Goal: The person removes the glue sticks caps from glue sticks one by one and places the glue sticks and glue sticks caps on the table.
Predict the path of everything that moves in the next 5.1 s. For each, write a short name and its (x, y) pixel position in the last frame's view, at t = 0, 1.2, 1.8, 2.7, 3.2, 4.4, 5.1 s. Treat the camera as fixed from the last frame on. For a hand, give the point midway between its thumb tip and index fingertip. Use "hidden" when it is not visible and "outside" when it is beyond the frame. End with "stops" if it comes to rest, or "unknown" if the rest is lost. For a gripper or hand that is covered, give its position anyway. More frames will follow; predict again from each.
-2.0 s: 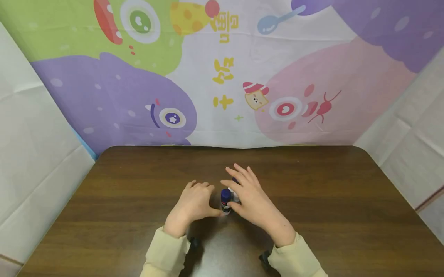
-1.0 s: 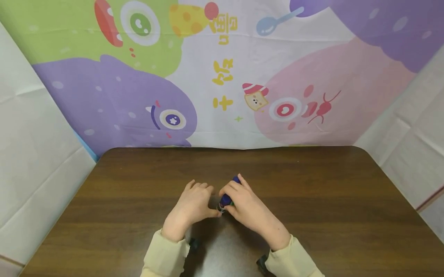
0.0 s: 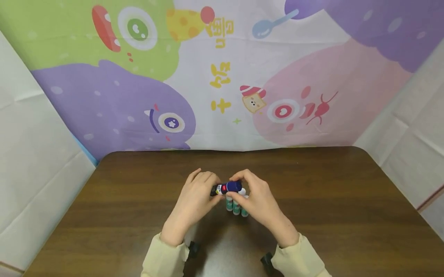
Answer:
dark blue cap: (234, 186) (241, 182) (242, 183) stops
left hand: (219, 187) (222, 179) (222, 179) (223, 181) stops

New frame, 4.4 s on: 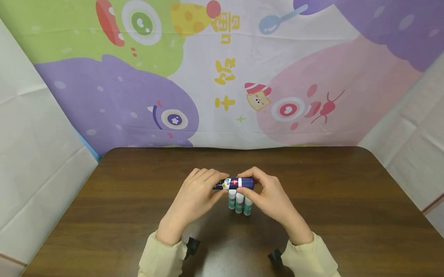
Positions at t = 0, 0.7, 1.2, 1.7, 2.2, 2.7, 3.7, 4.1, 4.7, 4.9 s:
dark blue glue stick: (226, 184) (228, 184) (228, 183) (225, 179) (208, 163) (202, 165) (200, 180) (204, 182) stops
dark blue cap: (248, 182) (248, 183) (248, 182) (252, 179) (260, 172) (269, 174) (268, 184) stops
left hand: (226, 181) (227, 181) (226, 180) (220, 175) (207, 163) (202, 166) (200, 179) (203, 181) stops
right hand: (235, 182) (236, 183) (236, 182) (240, 177) (250, 171) (257, 171) (261, 182) stops

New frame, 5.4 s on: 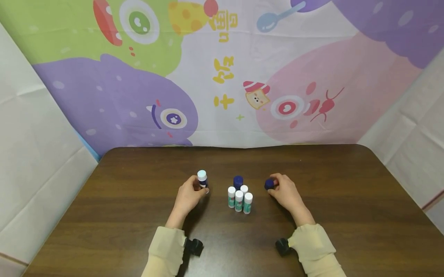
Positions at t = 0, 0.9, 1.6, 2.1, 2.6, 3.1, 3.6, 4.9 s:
green and white glue stick: (248, 206) (248, 206) (248, 206) (248, 207) (250, 202) (241, 190) (234, 183) (233, 182)
white cap: (248, 196) (248, 196) (248, 196) (250, 196) (257, 189) (254, 182) (252, 181) (250, 183)
left hand: (204, 184) (208, 170) (220, 175) (224, 179) (228, 181) (238, 189) (235, 182) unknown
right hand: (266, 180) (248, 183) (244, 196) (244, 197) (250, 191) (246, 183) (244, 181) (241, 184)

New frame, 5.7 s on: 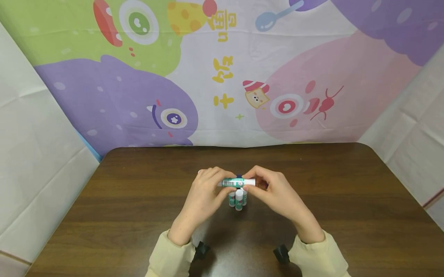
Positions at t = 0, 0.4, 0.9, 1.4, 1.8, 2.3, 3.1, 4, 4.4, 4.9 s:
green and white glue stick: (232, 182) (233, 182) (234, 183) (233, 184) (233, 184) (232, 184) (233, 184) (233, 182) (226, 177) (219, 174)
white cap: (250, 182) (250, 182) (251, 182) (251, 182) (251, 183) (251, 182) (251, 183) (251, 181) (261, 175) (263, 172)
left hand: (233, 182) (235, 182) (235, 182) (234, 183) (234, 184) (234, 183) (234, 184) (233, 182) (224, 176) (218, 172)
right hand: (240, 183) (240, 183) (240, 183) (240, 183) (240, 184) (240, 184) (240, 185) (240, 180) (248, 175) (252, 172)

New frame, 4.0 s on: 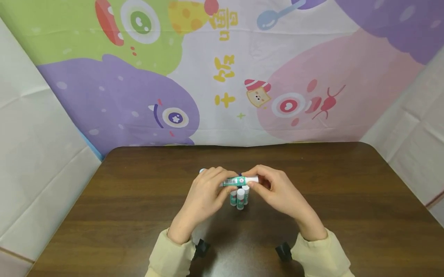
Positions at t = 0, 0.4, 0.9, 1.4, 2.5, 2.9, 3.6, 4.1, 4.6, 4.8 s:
green and white glue stick: (234, 182) (227, 176) (221, 173) (222, 176) (225, 189) (225, 188) (224, 187) (223, 185) stops
white cap: (253, 180) (263, 174) (265, 171) (264, 172) (261, 191) (261, 192) (260, 188) (259, 185) stops
left hand: (235, 181) (226, 176) (220, 172) (220, 175) (222, 187) (221, 188) (221, 186) (221, 184) stops
right hand: (242, 180) (249, 174) (253, 171) (255, 172) (255, 189) (255, 189) (256, 183) (255, 181) (256, 179) (253, 178)

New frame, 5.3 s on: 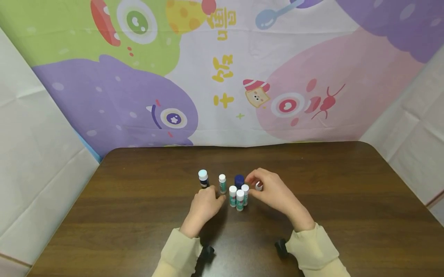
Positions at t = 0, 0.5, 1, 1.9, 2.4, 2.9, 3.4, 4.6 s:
green and white glue stick: (246, 199) (246, 198) (247, 200) (251, 185) (244, 180) (235, 181) (233, 181) (218, 172)
white cap: (245, 188) (245, 188) (247, 190) (259, 178) (257, 175) (250, 179) (248, 180) (261, 171)
left hand: (219, 195) (218, 192) (216, 189) (221, 180) (231, 176) (235, 179) (235, 180) (219, 170)
right hand: (244, 184) (242, 188) (243, 190) (252, 178) (249, 176) (243, 179) (242, 180) (254, 171)

